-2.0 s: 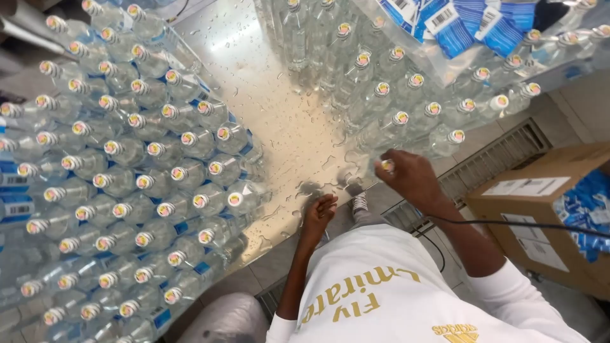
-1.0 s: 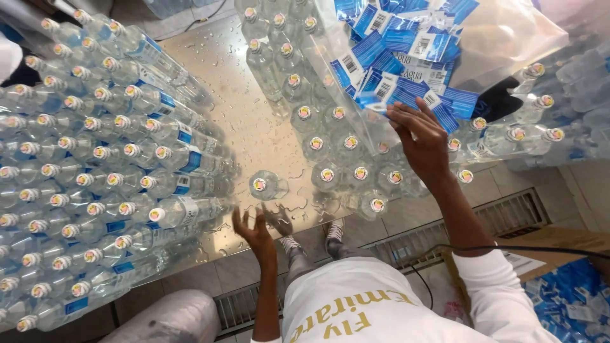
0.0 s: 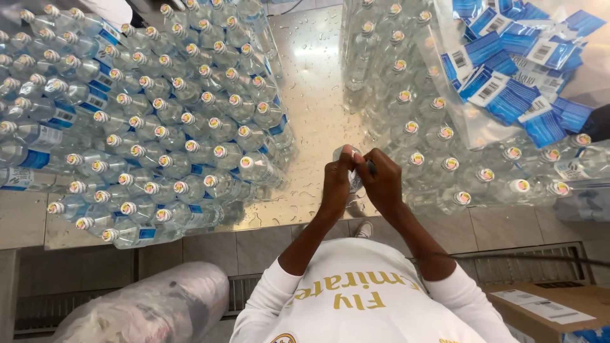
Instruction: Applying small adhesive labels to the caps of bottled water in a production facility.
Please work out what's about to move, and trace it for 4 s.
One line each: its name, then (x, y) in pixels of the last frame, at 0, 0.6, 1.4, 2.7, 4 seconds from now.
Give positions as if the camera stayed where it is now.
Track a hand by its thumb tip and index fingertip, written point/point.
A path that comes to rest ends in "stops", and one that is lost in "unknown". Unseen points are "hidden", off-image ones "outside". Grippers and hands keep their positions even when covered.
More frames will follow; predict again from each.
blue and white label sleeve: (356, 171) (356, 174) (354, 167) (351, 157) (351, 147)
left hand: (352, 145)/(355, 177) (346, 166)/(340, 149) (346, 176)/(334, 157) (355, 143)/(349, 142) (340, 150)/(343, 139)
right hand: (357, 156)/(365, 166) (359, 175)/(364, 161) (362, 173)/(368, 172) (363, 175)/(361, 175) (360, 162)/(360, 154)

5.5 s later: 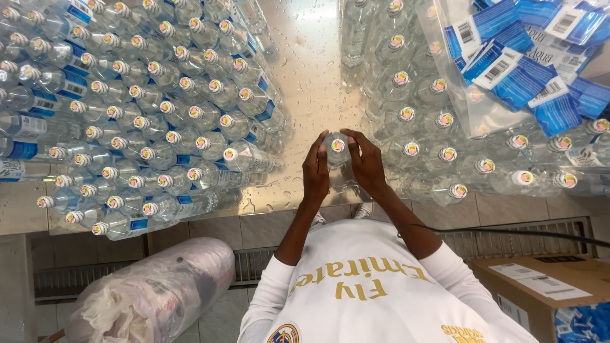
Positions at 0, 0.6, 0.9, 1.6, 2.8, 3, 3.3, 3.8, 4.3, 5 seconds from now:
left hand: (322, 148)/(326, 131) (323, 150)/(325, 132) (321, 148)/(326, 133) (326, 135)/(328, 124) (325, 158)/(331, 134) (327, 164)/(328, 135) (330, 167)/(327, 136) (322, 150)/(327, 136) stops
right hand: (350, 137)/(341, 131) (354, 144)/(346, 135) (352, 138)/(343, 130) (344, 133)/(341, 125) (360, 154)/(348, 134) (358, 158)/(347, 136) (356, 160)/(347, 140) (359, 143)/(348, 133) (346, 133)/(336, 130) (350, 135)/(341, 132)

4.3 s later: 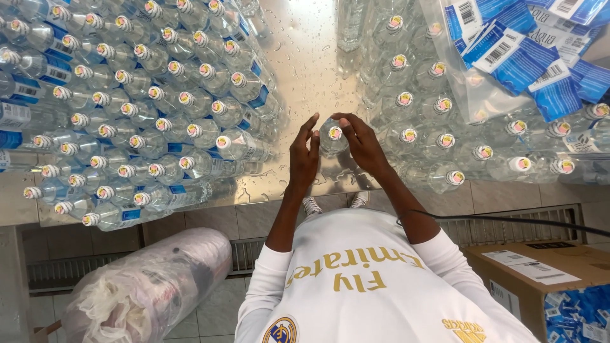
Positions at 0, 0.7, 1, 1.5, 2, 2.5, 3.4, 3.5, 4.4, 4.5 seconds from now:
left hand: (315, 131)/(317, 114) (317, 135)/(325, 120) (320, 141)/(330, 119) (325, 149)/(331, 123) (321, 144)/(327, 124) (320, 140)/(325, 123) (327, 156)/(326, 128) (325, 156)/(326, 130) (320, 133)/(328, 115) (321, 133)/(330, 115)
right hand: (342, 119)/(332, 117) (346, 121)/(337, 118) (359, 131)/(348, 119) (356, 145)/(352, 121) (359, 137)/(354, 121) (359, 138)/(353, 127) (357, 148)/(354, 126) (359, 147)/(354, 126) (355, 124)/(347, 116) (353, 122)/(344, 116)

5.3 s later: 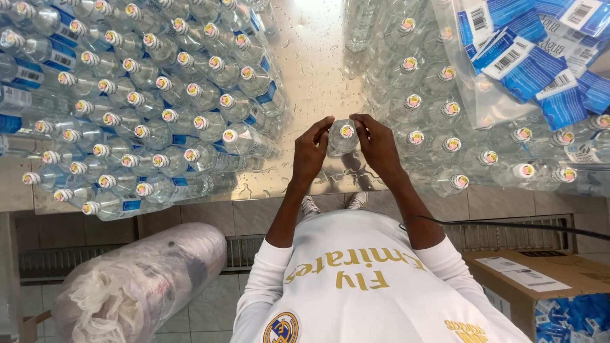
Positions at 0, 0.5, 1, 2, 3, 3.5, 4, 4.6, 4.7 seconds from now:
clear capped water bottle: (343, 136) (345, 138) (343, 137) (268, 124) stops
blue and white label sleeve: hidden hidden hidden hidden hidden hidden (539, 63) (533, 55) (476, 83)
left hand: (325, 134)/(332, 117) (325, 139)/(326, 128) (320, 139)/(319, 130) (306, 160)/(312, 152) (270, 278)/(305, 277) unknown
right hand: (358, 123)/(352, 118) (356, 140)/(354, 127) (335, 142)/(345, 126) (398, 83)/(405, 77) (340, 102)/(346, 92) (488, 65)/(474, 43) (518, 63)/(512, 58) (534, 45)/(539, 42) (479, 70)/(492, 53)

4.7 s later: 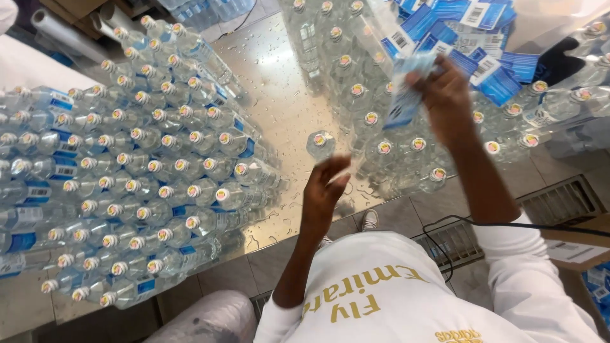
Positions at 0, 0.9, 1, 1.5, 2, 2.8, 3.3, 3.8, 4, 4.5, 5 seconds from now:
blue and white label sleeve: (410, 90) (311, 201) (307, 198) (323, 182) (321, 174) (327, 168) (330, 176) (322, 177) (318, 173) (323, 173) (324, 158)
left hand: (346, 180)/(343, 160) (294, 187)/(309, 184) (298, 201)/(303, 178) (289, 157)/(306, 177) (324, 171)/(307, 164) (325, 176)/(307, 164) (320, 180)/(309, 166) (309, 166)/(309, 162) (294, 156)/(302, 152) (311, 159)/(326, 156) (311, 153)/(308, 141)
right hand: (407, 79)/(414, 63) (300, 212)/(313, 203) (300, 213)/(313, 212) (314, 194)/(316, 173) (328, 171)/(332, 168) (331, 167)/(330, 164) (328, 164)/(326, 166) (331, 179)/(331, 177) (329, 178)/(332, 174) (332, 181)/(338, 178) (333, 176)/(341, 171)

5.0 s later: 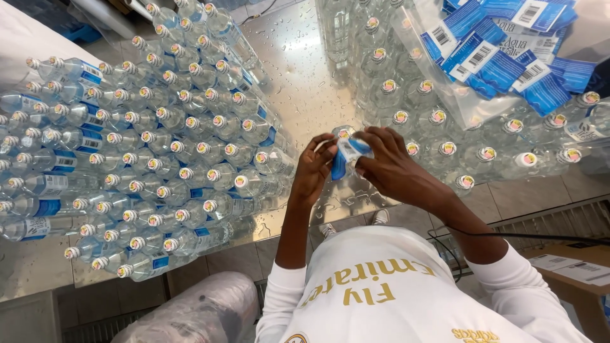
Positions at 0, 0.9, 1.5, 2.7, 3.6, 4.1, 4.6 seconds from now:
clear capped water bottle: (344, 137) (346, 142) (341, 148) (342, 149) (342, 150) (335, 152) (299, 101)
blue and white label sleeve: (348, 154) (348, 133) (342, 134) hidden hidden hidden hidden
left hand: (335, 148)/(333, 135) (336, 125)/(343, 119) (329, 139)/(333, 125) (326, 149)/(329, 133) (320, 154)/(326, 144) (319, 149)/(321, 146) (317, 185)/(304, 169)
right hand: (356, 174)/(364, 169) (349, 164)/(353, 144) (351, 141)/(357, 126) (361, 145)/(354, 133) (363, 146)/(356, 135) (333, 152)/(338, 140) (288, 86)/(292, 79)

